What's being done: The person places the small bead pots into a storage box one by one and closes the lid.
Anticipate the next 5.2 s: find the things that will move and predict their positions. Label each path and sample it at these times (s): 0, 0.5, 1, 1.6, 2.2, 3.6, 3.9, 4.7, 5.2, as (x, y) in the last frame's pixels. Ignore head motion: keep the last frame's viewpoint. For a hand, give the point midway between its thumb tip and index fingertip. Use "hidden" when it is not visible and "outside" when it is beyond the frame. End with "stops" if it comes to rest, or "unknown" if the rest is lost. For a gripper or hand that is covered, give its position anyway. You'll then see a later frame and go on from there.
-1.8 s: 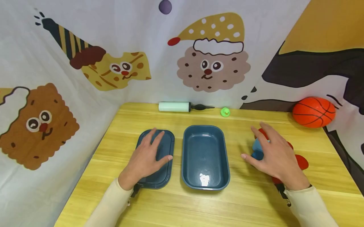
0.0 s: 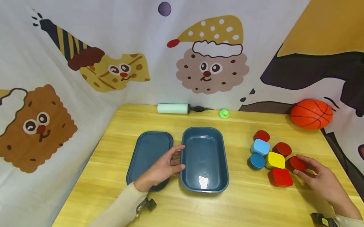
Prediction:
round red bead pot: (296, 164) (303, 161) (290, 154) (255, 149) (217, 157) (191, 179) stops
right hand: (297, 163) (305, 159) (289, 152) (254, 150) (216, 159) (194, 174) (206, 163) (252, 155) (280, 153)

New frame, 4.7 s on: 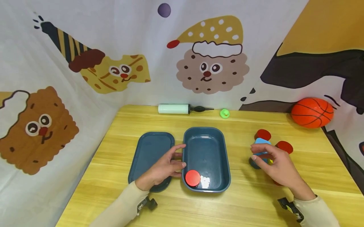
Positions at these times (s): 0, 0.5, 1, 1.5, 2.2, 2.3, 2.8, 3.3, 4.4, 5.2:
square yellow bead pot: (271, 162) (271, 162) (277, 160) (277, 159) (278, 150) (276, 148) (252, 145) (226, 152) (208, 178) (209, 179)
right hand: (253, 154) (282, 152) (278, 157) (275, 158) (279, 149) (276, 147) (251, 144) (225, 151) (204, 180) (203, 178)

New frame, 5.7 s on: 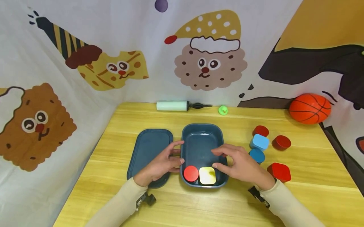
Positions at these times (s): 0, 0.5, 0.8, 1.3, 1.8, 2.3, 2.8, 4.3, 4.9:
square red bead pot: (280, 172) (280, 172) (280, 172) (280, 172) (279, 171) (278, 170) (274, 162) (204, 148) (191, 157)
right hand: (213, 161) (237, 153) (255, 152) (278, 157) (278, 171) (279, 171) (274, 161) (202, 150) (188, 159)

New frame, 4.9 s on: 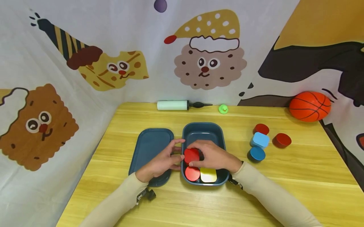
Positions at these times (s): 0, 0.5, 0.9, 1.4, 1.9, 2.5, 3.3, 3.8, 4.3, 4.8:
round red bead pot: (282, 141) (282, 141) (282, 141) (282, 141) (282, 141) (282, 141) (282, 140) (281, 139) (281, 132) (264, 129)
right hand: (189, 158) (189, 158) (193, 154) (207, 145) (234, 136) (273, 129) (283, 137) (284, 138) (284, 131) (268, 127)

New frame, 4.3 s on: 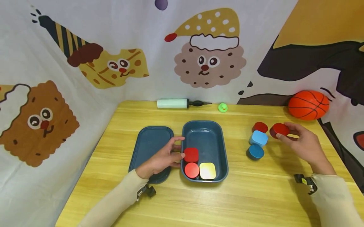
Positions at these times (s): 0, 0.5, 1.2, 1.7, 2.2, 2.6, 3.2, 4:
round red bead pot: (279, 131) (263, 127) (232, 131) (213, 142) (206, 150) (205, 153) (206, 156) (206, 158)
right hand: (283, 129) (266, 126) (234, 130) (213, 143) (205, 152) (204, 155) (204, 156) (233, 131)

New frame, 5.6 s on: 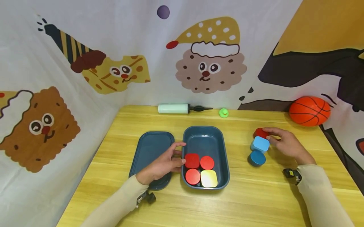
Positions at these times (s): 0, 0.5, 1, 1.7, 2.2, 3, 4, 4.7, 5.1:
round red bead pot: (262, 134) (262, 132) (264, 128) (252, 128) (233, 130) (205, 136) (192, 147) stops
right hand: (266, 134) (266, 132) (268, 127) (254, 126) (233, 130) (205, 137) (192, 147) (200, 139) (210, 136)

